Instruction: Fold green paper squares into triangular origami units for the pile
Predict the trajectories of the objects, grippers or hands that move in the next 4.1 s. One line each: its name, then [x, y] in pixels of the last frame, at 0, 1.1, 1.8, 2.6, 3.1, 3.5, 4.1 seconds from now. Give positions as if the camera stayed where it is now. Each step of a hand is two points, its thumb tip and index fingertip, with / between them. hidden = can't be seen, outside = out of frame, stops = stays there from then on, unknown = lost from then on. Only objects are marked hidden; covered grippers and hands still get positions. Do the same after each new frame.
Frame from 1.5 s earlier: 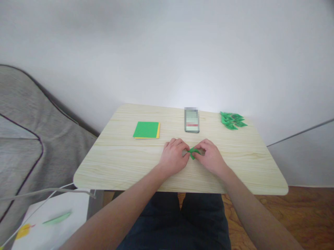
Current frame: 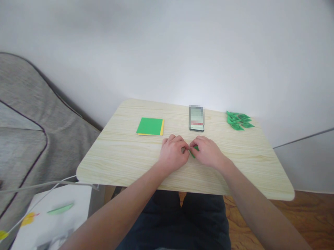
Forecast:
right hand: [191, 148]/[191, 150] [193, 148]/[191, 150] [197, 148]/[196, 146] [200, 149]/[199, 151] [200, 148]/[199, 149] [200, 146]/[198, 147] [199, 152]/[199, 148]

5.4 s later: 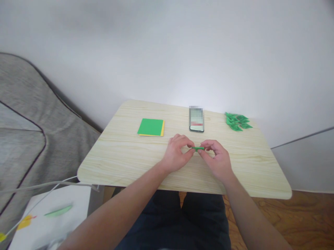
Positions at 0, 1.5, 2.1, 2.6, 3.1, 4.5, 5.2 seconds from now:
folded green origami paper: [197, 149] [197, 155] [197, 155] [197, 155] [197, 156] [196, 146] [194, 129]
left hand: [193, 149]/[194, 149] [193, 157]/[191, 157] [193, 155]/[191, 157] [192, 156]/[196, 156] [194, 159]/[198, 156] [193, 144]/[196, 144] [191, 129]/[193, 129]
right hand: [201, 150]/[202, 145] [203, 158]/[203, 158] [202, 156]/[204, 159] [204, 156]/[204, 156] [206, 158]/[202, 157] [200, 146]/[197, 144] [197, 129]/[194, 126]

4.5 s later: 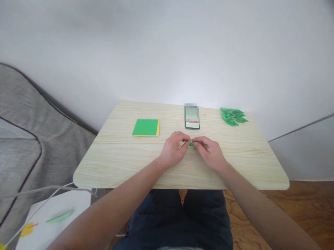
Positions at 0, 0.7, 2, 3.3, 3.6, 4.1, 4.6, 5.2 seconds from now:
folded green origami paper: [191, 144] [188, 126] [190, 128] [191, 130] [191, 129] [190, 129] [189, 134] [189, 136]
left hand: [188, 142]/[191, 142] [185, 127]/[187, 126] [186, 130]/[190, 129] [191, 132]/[189, 125] [190, 131]/[188, 126] [188, 130]/[189, 129] [188, 134]/[191, 134] [188, 135]/[190, 136]
right hand: [196, 143]/[192, 142] [191, 126]/[188, 124] [193, 129]/[191, 126] [191, 130]/[190, 128] [191, 131]/[190, 130] [190, 132]/[189, 133] [192, 136]/[190, 134] [194, 138]/[193, 136]

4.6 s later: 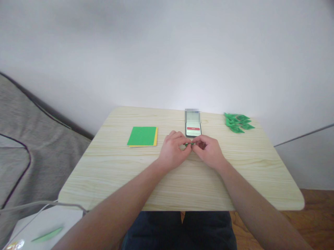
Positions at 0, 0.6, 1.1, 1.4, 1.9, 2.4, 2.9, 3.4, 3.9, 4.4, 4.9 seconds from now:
left hand: [190, 144]/[192, 144] [189, 145]/[192, 147] [186, 145]/[188, 145] [185, 146]/[187, 147] [183, 147]/[187, 147] [183, 148]/[188, 148] [186, 149]/[188, 149] [185, 149]/[187, 148] [186, 149]/[187, 149] [186, 147]/[187, 148] [184, 146]/[186, 145]

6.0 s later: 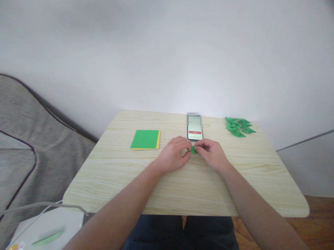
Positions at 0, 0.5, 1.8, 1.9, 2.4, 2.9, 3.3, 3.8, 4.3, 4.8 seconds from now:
folded green origami paper: [194, 149] [193, 150] [192, 146] [192, 146] [192, 146] [191, 145] [190, 144] [192, 145] stops
left hand: [188, 152]/[191, 153] [188, 152]/[191, 153] [188, 149]/[189, 149] [189, 149]/[189, 148] [190, 148]/[189, 147] [189, 147]/[187, 146] [188, 145]/[186, 141] [192, 148]/[191, 145] [190, 148]/[191, 147] [190, 146]/[187, 149]
right hand: [195, 148]/[194, 148] [195, 150]/[193, 151] [194, 150]/[193, 147] [194, 149]/[194, 147] [194, 148]/[197, 147] [195, 146]/[195, 141] [195, 145]/[195, 145] [194, 148]/[195, 150] [194, 150]/[191, 150] [195, 148]/[195, 151]

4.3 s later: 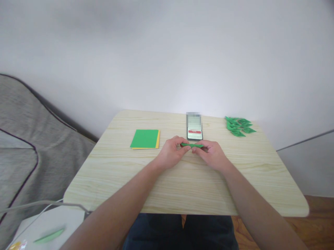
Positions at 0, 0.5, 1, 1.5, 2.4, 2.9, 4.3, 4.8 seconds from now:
folded green origami paper: [192, 145] [192, 145] [192, 144] [194, 145] [191, 146] [191, 151] stops
left hand: [190, 147]/[190, 147] [189, 146]/[186, 148] [188, 144]/[185, 147] [187, 143]/[185, 149] [187, 150]/[190, 144] [186, 152]/[190, 153] stops
right hand: [193, 149]/[191, 150] [194, 148]/[194, 150] [198, 143]/[195, 149] [194, 148]/[194, 151] [200, 147]/[199, 146] [198, 151]/[196, 152] [195, 153]/[193, 153] [195, 153]/[193, 152]

